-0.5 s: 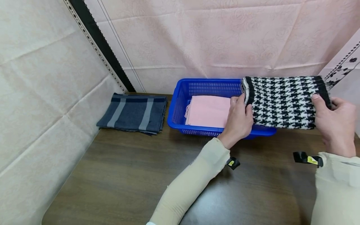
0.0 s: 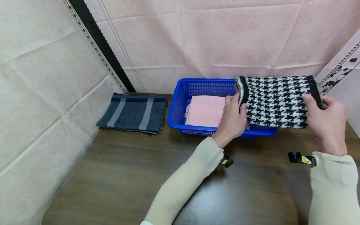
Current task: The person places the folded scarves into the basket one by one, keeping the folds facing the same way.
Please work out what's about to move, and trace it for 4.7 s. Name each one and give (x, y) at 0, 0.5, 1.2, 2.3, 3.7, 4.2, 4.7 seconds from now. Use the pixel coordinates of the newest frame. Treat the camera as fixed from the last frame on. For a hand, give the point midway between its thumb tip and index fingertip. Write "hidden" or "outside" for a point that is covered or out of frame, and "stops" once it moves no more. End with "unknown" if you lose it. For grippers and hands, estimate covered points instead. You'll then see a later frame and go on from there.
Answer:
black and white houndstooth scarf: (277, 101) (269, 101) (261, 99) (261, 98) (261, 98) (261, 98) (257, 100)
left hand: (241, 96) (234, 97) (227, 95) (227, 95) (227, 95) (227, 95) (224, 96)
right hand: (305, 97) (297, 98) (288, 96) (287, 95) (290, 95) (290, 95) (285, 96)

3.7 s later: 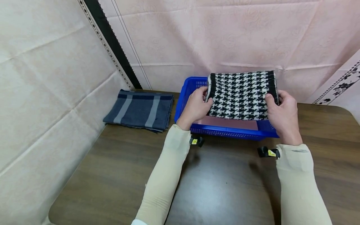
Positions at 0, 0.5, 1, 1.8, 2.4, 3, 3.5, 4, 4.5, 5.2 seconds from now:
black and white houndstooth scarf: (241, 95) (241, 95) (238, 97) (234, 101) (232, 104) (231, 105) stops
left hand: (210, 92) (209, 92) (207, 93) (205, 96) (205, 98) (204, 98) (203, 98) (202, 99) (212, 99) (214, 108)
right hand: (268, 92) (268, 92) (263, 93) (256, 97) (255, 100) (255, 100) (255, 101) (253, 104) (254, 100) (244, 110)

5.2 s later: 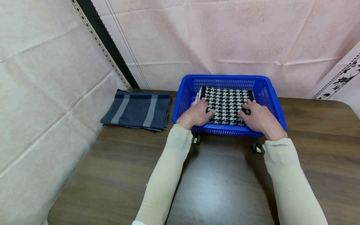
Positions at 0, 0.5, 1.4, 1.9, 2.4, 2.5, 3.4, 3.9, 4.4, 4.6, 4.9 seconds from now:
left hand: (210, 107) (209, 106) (206, 95) (199, 97) (190, 98) (188, 98) (176, 100) (166, 98) (155, 101) (152, 102) (148, 102)
right hand: (239, 109) (240, 107) (237, 99) (229, 101) (216, 103) (214, 102) (197, 103) (187, 102) (178, 103) (174, 104) (164, 104)

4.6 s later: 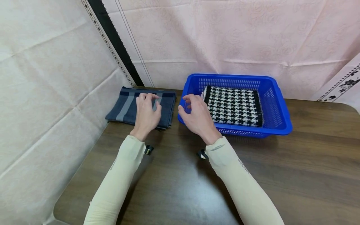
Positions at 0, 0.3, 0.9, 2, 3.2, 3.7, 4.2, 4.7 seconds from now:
left hand: (157, 100) (153, 100) (149, 98) (137, 99) (123, 106) (121, 109) stops
right hand: (179, 102) (170, 102) (159, 104) (156, 106) (163, 107) (167, 107) (166, 109) (160, 119)

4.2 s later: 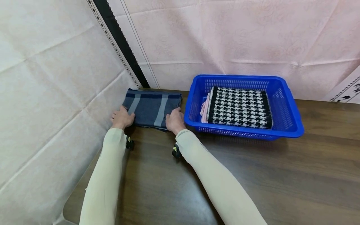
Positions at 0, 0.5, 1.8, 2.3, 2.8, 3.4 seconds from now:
right hand: (172, 110) (166, 120) (174, 111) (178, 110) (183, 122) (181, 124)

